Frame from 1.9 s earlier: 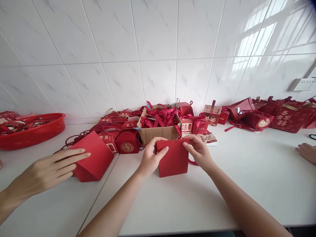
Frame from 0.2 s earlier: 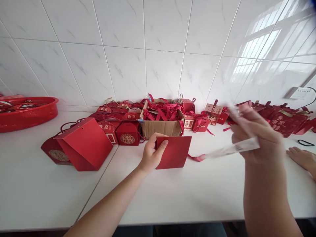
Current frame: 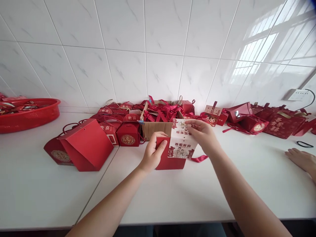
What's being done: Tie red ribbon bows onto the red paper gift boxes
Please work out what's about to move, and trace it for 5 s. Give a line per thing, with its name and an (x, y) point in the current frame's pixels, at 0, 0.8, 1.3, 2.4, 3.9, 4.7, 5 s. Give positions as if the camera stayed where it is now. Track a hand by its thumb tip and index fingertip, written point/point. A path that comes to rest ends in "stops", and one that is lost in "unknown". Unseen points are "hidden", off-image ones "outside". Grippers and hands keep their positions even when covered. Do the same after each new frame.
white printed wedding card: (182, 140) (171, 146) (172, 146) (171, 146) (168, 144) (170, 142) (171, 141)
left hand: (166, 140)/(166, 139) (167, 140)/(158, 136) (167, 139)/(164, 136) (168, 140)/(162, 142) (164, 138)/(158, 140) stops
right hand: (188, 127)/(186, 124) (177, 137)/(177, 135) (176, 136)/(177, 136) (182, 133)/(179, 132) (191, 148)/(187, 148) stops

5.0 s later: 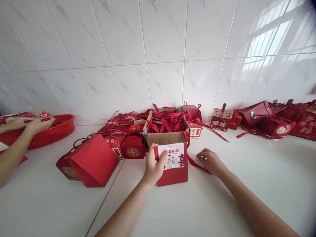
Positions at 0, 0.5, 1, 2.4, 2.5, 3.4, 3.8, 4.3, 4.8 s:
red paper gift box: (172, 167) (169, 163) hidden (173, 165) (173, 165) (179, 177) (181, 178) stops
white printed wedding card: (172, 157) (169, 159) hidden (171, 155) (171, 155) (179, 162) (180, 161) (180, 163) (181, 165)
short red strap: hidden hidden hidden (199, 167) (199, 166) (188, 185) (191, 190) (187, 174) (182, 174)
right hand: (198, 156)/(196, 159) (154, 116)/(154, 114) (153, 117)/(151, 116) (198, 151)/(196, 150) (198, 152)/(196, 150) (185, 171)/(183, 171) (185, 175)/(182, 177) (189, 167)/(185, 167) (187, 164)/(183, 165)

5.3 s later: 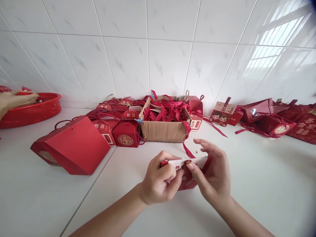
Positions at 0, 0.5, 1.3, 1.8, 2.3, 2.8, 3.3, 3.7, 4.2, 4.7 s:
red paper gift box: (186, 177) (188, 177) (183, 175) (182, 171) (184, 172) (183, 172) (175, 162) (178, 164) (182, 167) (177, 163)
white printed wedding card: (186, 165) (189, 165) (183, 169) (185, 168) (188, 169) (190, 168) (180, 159) (183, 163) (182, 168) (180, 162)
short red strap: (186, 170) (183, 161) (174, 137) (170, 159) (171, 157) (171, 163) (167, 174) (170, 171) (172, 168) (171, 166)
left hand: (177, 171)/(170, 182) (183, 167)/(173, 168) (193, 135)/(186, 115) (187, 163)/(192, 162) (190, 162)/(195, 159) (184, 171)/(196, 170) (179, 178)/(184, 177) (178, 176)/(187, 177) (175, 172)/(181, 167) (174, 168)/(181, 166)
right hand: (191, 162)/(197, 149) (192, 155)/(199, 156) (194, 170)/(202, 169) (192, 173)/(200, 170) (195, 171)/(202, 168) (195, 170)/(202, 168) (188, 175)/(188, 176) (188, 172)/(190, 176) (185, 176)/(183, 169) (185, 172)/(181, 167)

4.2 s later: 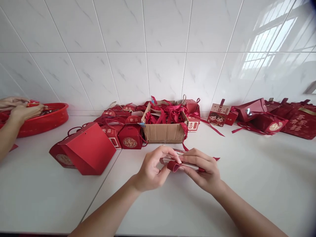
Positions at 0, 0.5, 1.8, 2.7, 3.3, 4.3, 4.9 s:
red paper gift box: (181, 162) (177, 158) (223, 131) (226, 124) stops
white printed wedding card: (181, 162) (179, 157) (224, 122) (227, 117) stops
short red strap: (173, 166) (172, 164) hidden (231, 108) stops
red paper gift box: (89, 149) (89, 149) (89, 149) (89, 149) (149, 146) (159, 150) (155, 149)
left hand: (174, 164)/(178, 159) (173, 161)/(178, 158) (164, 150)/(167, 142) (101, 140)/(54, 130) (141, 139)/(136, 131) (153, 138)/(153, 141) (150, 138)/(150, 143)
right hand: (182, 167)/(180, 159) (182, 165)/(178, 160) (216, 135)/(236, 132) (211, 143)/(209, 140) (211, 144)/(209, 140) (171, 110)/(168, 110) (159, 106)/(157, 104)

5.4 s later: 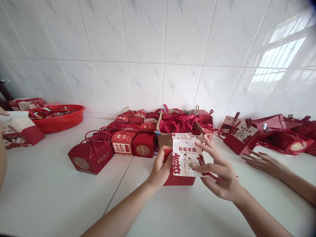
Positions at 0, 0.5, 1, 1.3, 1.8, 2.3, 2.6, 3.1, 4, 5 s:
red paper gift box: (179, 170) (183, 173) (189, 178) (189, 176) (189, 175) (189, 175) (187, 175) (187, 175) (182, 171) (182, 171)
white printed wedding card: (188, 156) (186, 163) (190, 168) (189, 165) (190, 164) (190, 163) (189, 164) (188, 165) (181, 160) (181, 160)
left hand: (173, 152)/(174, 153) (179, 158)/(171, 143) (182, 161)/(181, 159) (183, 157)/(180, 155) (185, 157)/(181, 153) (185, 158)/(182, 150) (183, 158)/(178, 160) (181, 157)/(178, 159) (173, 153)/(172, 154) (173, 153)/(173, 154)
right hand: (202, 174)/(194, 172) (204, 188)/(193, 184) (201, 165)/(200, 157) (200, 158)/(199, 153) (201, 158)/(200, 147) (202, 158)/(199, 152) (189, 118)/(183, 120) (178, 135)/(178, 132) (176, 145)/(170, 144) unknown

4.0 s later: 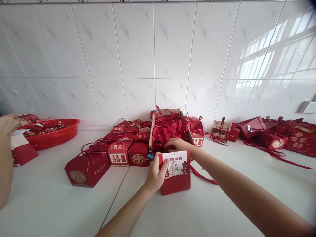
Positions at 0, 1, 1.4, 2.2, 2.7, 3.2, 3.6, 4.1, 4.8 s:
red paper gift box: (175, 174) (175, 174) (175, 174) (175, 173) (177, 175) (183, 181) (192, 190) (196, 191) (201, 192)
white printed wedding card: (175, 165) (175, 164) (175, 164) (175, 162) (178, 166) (184, 171) (193, 179) (195, 182) (199, 183)
short tan strap: hidden hidden hidden (199, 131) (221, 144) (237, 178) (215, 148) (195, 196) (203, 198)
left hand: (167, 159)/(166, 160) (167, 159)/(167, 160) (167, 158)/(167, 160) (168, 156)/(168, 156) (171, 158)/(168, 163) (176, 162)/(173, 167) (184, 173)/(182, 175) (179, 153)/(187, 166) (199, 160)/(201, 164)

